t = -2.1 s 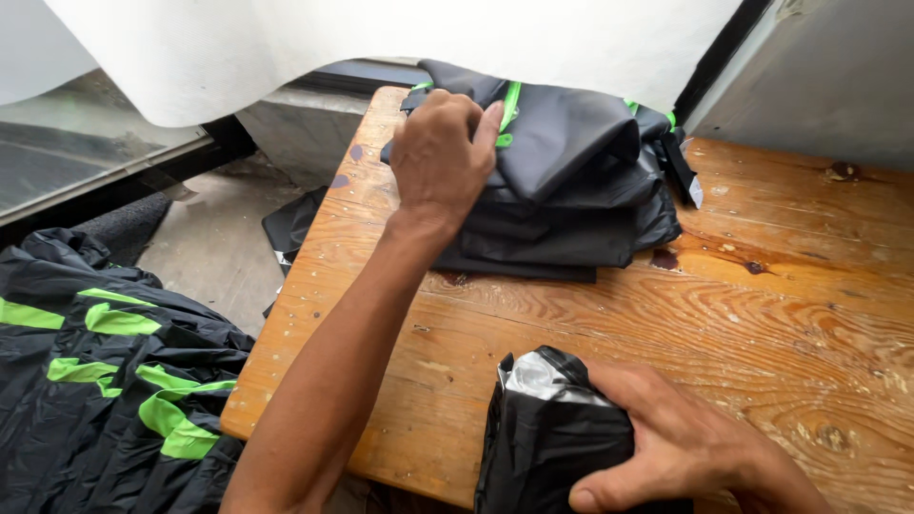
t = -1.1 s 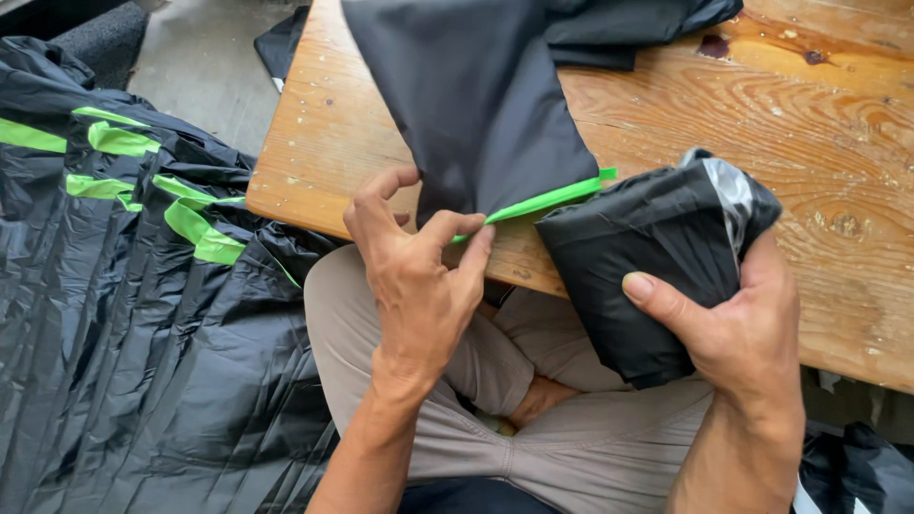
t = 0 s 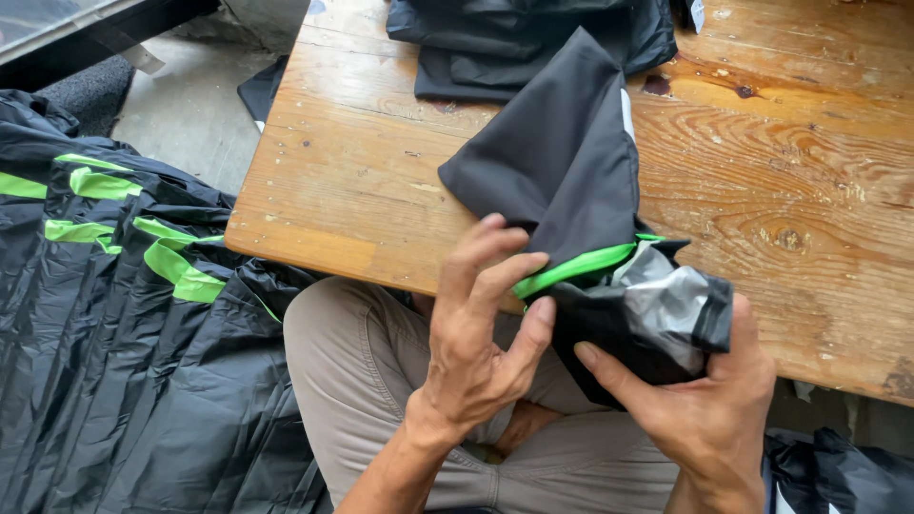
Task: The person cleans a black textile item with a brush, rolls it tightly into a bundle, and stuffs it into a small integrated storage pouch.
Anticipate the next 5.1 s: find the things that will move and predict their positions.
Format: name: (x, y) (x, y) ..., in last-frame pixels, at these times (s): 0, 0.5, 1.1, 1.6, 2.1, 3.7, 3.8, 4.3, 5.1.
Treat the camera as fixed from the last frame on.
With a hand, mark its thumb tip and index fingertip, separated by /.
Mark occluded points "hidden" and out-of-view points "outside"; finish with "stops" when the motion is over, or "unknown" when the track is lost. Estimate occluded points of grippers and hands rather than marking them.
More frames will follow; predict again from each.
rolled black and silver fabric bundle: (640, 326) (618, 307) (644, 314) (632, 341) (595, 313) (598, 335) (603, 327) (629, 327) (748, 346)
black pouch with green zipper: (560, 164) (596, 167) (572, 202) (582, 214) (566, 160) outside stops
black logo pouch with green zipper and strap: hidden hidden hidden hidden hidden outside outside (720, 96) (427, 245)
left hand: (545, 310)/(539, 264) (569, 293)/(573, 268) (606, 366)/(617, 345) (591, 352)/(586, 336) (525, 240)/(518, 237) outside outside (568, 61)/(592, 37) (364, 204)/(390, 198)
right hand: (590, 357)/(687, 311) (574, 337)/(645, 280) (659, 313)/(665, 303) (586, 329)/(664, 317) (554, 335)/(631, 335) (575, 341)/(642, 355) (589, 331)/(647, 348) (570, 344)/(691, 347) (671, 362)/(833, 355)

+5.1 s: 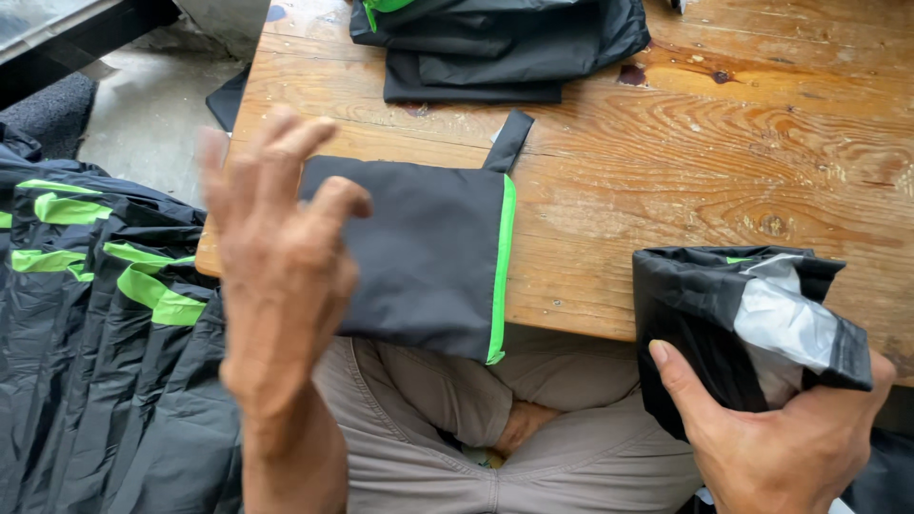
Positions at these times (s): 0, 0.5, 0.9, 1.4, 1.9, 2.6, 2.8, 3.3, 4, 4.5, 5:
rolled black and silver fabric bundle: (743, 336) (691, 337) (663, 339) (630, 374) (569, 359) (621, 344) (634, 341) (619, 333) (606, 332) (609, 331) (628, 324)
black logo pouch with green zipper and strap: (407, 257) (428, 237) (501, 203) (573, 168) (595, 186) (592, 173) (606, 165) (567, 182) (560, 181) (552, 193) (557, 192)
left hand: (337, 219)/(364, 211) (516, 280)/(494, 280) (571, 266)/(566, 263) (625, 321)/(629, 314) (573, 295)/(585, 272) (490, 265)/(512, 258) (508, 268)/(515, 260) (550, 301)/(553, 268) (546, 324)/(542, 304) (556, 325)/(552, 308) (566, 344)/(570, 315)
right hand: (667, 356)/(829, 341) (624, 370)/(774, 339) (598, 383)/(736, 349) (587, 367)/(671, 367) (526, 411)/(648, 312) (594, 377)/(679, 301) (598, 361)/(695, 290) (576, 336)/(689, 322) (572, 332)/(668, 322) (578, 340)/(616, 315) (589, 316)/(632, 314)

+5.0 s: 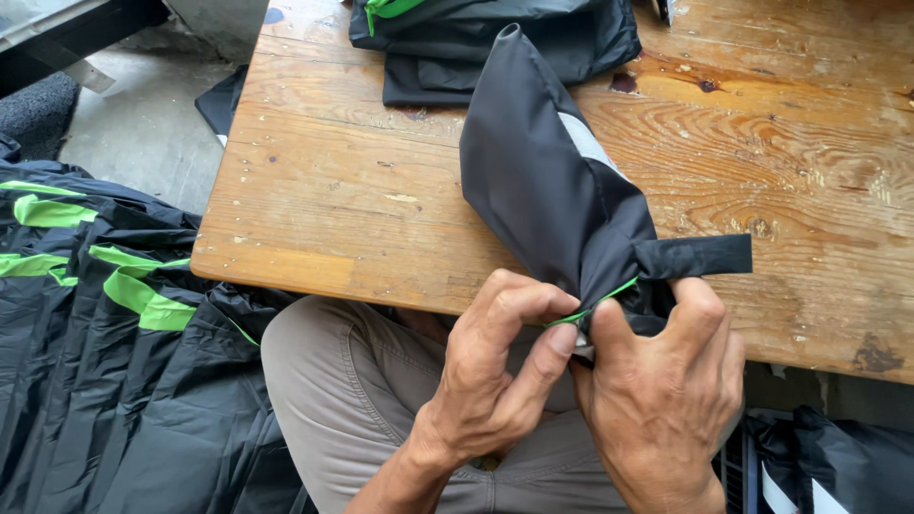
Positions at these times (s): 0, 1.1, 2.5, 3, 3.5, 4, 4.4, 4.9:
rolled black and silver fabric bundle: (621, 321) (609, 327) (648, 324) (640, 250) hidden hidden hidden hidden
black logo pouch with green zipper and strap: (554, 193) (541, 187) (615, 204) (582, 174) (569, 167) (550, 186) (566, 170) (565, 165)
left hand: (565, 339)/(568, 311) (518, 323)/(473, 292) (574, 315)/(583, 211) (579, 266)/(516, 171) (581, 286)/(485, 181) (557, 281)/(598, 261) (590, 271)/(636, 223) (608, 267)/(654, 225)
right hand: (584, 314)/(625, 312) (579, 322)/(619, 337) (601, 310)/(672, 275) (648, 266)/(678, 233) (653, 219)/(664, 208) (646, 215)/(755, 180) (566, 304)/(618, 288) (615, 296)/(625, 292)

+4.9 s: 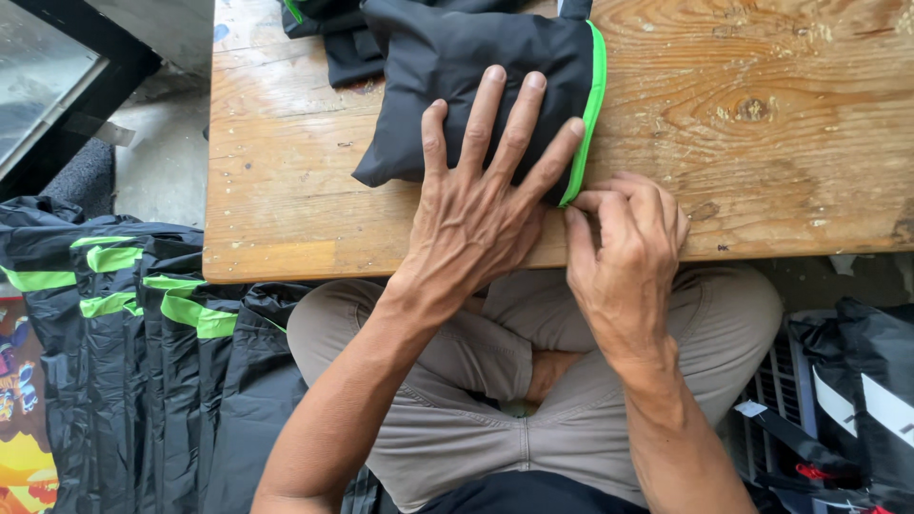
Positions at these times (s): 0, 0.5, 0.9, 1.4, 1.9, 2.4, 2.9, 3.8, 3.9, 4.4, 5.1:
black logo pouch with green zipper and strap: (483, 97) (515, 118) (534, 132) (551, 142) (581, 225) (531, 225) (509, 225) (511, 235) (506, 218) (517, 146) (502, 49)
left hand: (553, 191)/(583, 134) (571, 240)/(590, 232) (607, 254)/(616, 237) (633, 272)/(619, 262) (522, 345)/(477, 179) (524, 279)/(503, 204) (546, 254)/(559, 243) (597, 349)/(601, 284) (602, 338)/(604, 284) (483, 148)/(433, 76) (476, 64)/(451, 21)
right hand: (573, 219)/(581, 214) (605, 234)/(608, 230) (647, 238)/(653, 244) (661, 222)/(669, 224) (586, 341)/(694, 117) (553, 257)/(599, 197) (586, 321)/(594, 279) (670, 160)/(675, 172) (670, 150)/(671, 147) (567, 192)/(578, 115) (563, 58)/(564, 14)

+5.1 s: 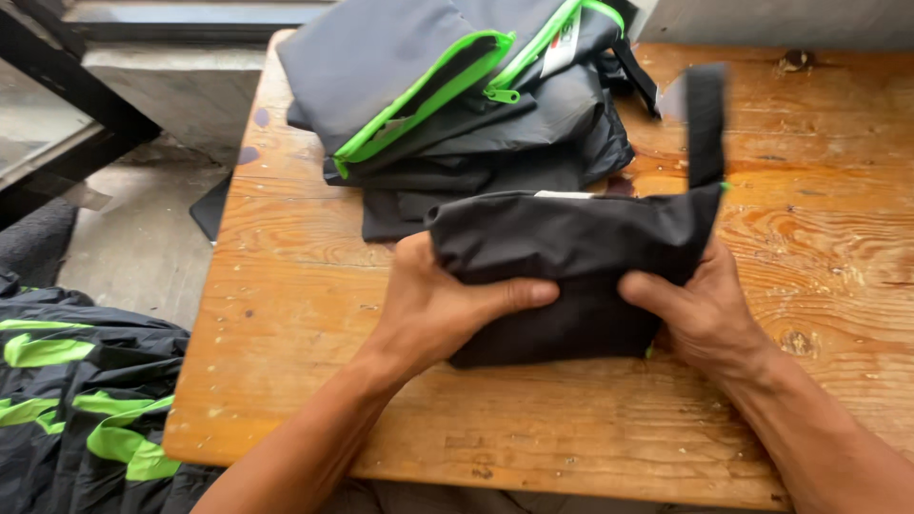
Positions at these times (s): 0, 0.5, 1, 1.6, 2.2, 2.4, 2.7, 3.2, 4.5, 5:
black logo pouch with green zipper and strap: (571, 274) (623, 291) (591, 284) (598, 290) (580, 294) (572, 273) (568, 261) (572, 258) (566, 292) (572, 292)
left hand: (553, 304)/(523, 242) (570, 363)/(615, 344) (522, 256)/(482, 227) (571, 342)/(537, 258) (472, 224)/(495, 209) (457, 209)/(473, 189) (527, 289)/(508, 208) (554, 302)/(513, 253) (556, 302)/(533, 241) (552, 362)/(491, 195)
right hand: (635, 297)/(628, 236) (794, 229)/(755, 165) (656, 276)/(703, 200) (618, 322)/(632, 255) (719, 221)/(717, 235) (746, 221)/(700, 206) (591, 324)/(589, 243) (586, 346)/(602, 219) (573, 308)/(583, 256) (573, 350)/(591, 234)

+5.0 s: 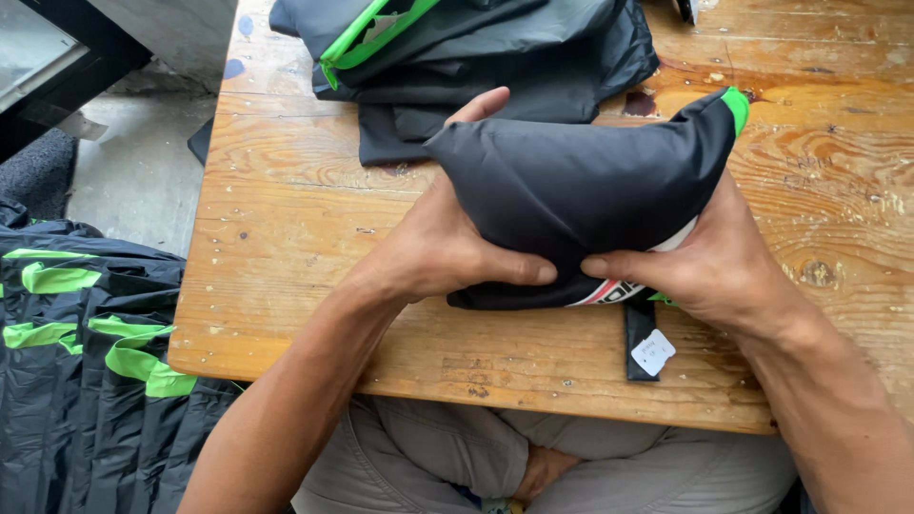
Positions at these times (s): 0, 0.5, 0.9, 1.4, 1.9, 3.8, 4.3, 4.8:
black logo pouch with green zipper and strap: (583, 203) (584, 209) (588, 208) (590, 179) (576, 297) (622, 300) (604, 312) (611, 310)
left hand: (556, 277)/(498, 96) (544, 199)/(545, 167) (554, 215)/(527, 149) (556, 219)/(515, 154) (558, 279)/(458, 97) (615, 330)/(658, 236) (657, 352)/(657, 258) (642, 358)/(646, 261)
right hand: (581, 268)/(608, 142) (638, 200)/(644, 153) (704, 145)/(668, 134) (594, 241)/(665, 113) (714, 184)/(752, 81) (754, 278)/(753, 120) (775, 201)/(798, 81) (844, 312)/(889, 181)

